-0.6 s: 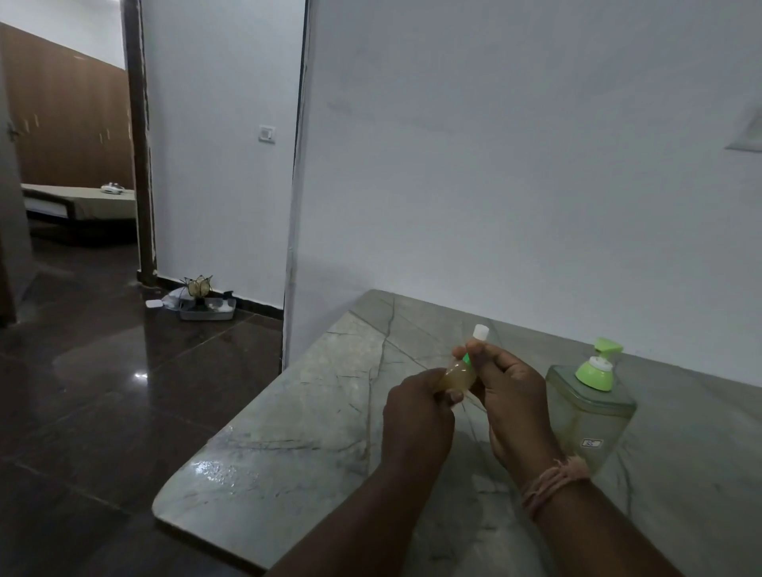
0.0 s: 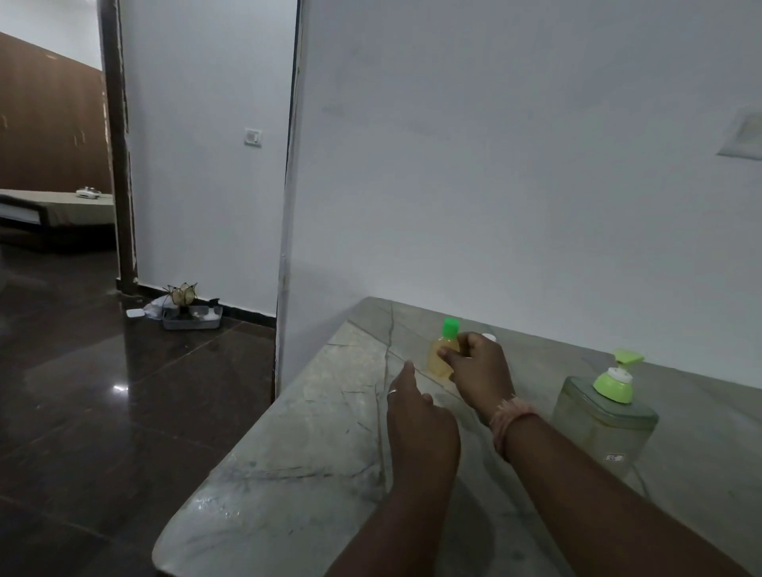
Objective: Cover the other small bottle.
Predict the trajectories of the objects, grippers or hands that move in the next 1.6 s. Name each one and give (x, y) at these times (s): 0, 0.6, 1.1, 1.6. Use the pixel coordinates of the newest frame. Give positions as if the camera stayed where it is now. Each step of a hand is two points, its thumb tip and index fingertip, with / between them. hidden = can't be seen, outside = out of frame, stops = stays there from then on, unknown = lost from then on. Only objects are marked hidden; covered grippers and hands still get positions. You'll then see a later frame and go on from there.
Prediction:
left hand: (426, 397)/(406, 353) (428, 403)/(416, 360) (482, 411)/(478, 371) (588, 392)/(571, 395)
right hand: (439, 348)/(447, 343) (432, 366)/(451, 350) (493, 390)/(494, 398) (696, 401)/(650, 413)

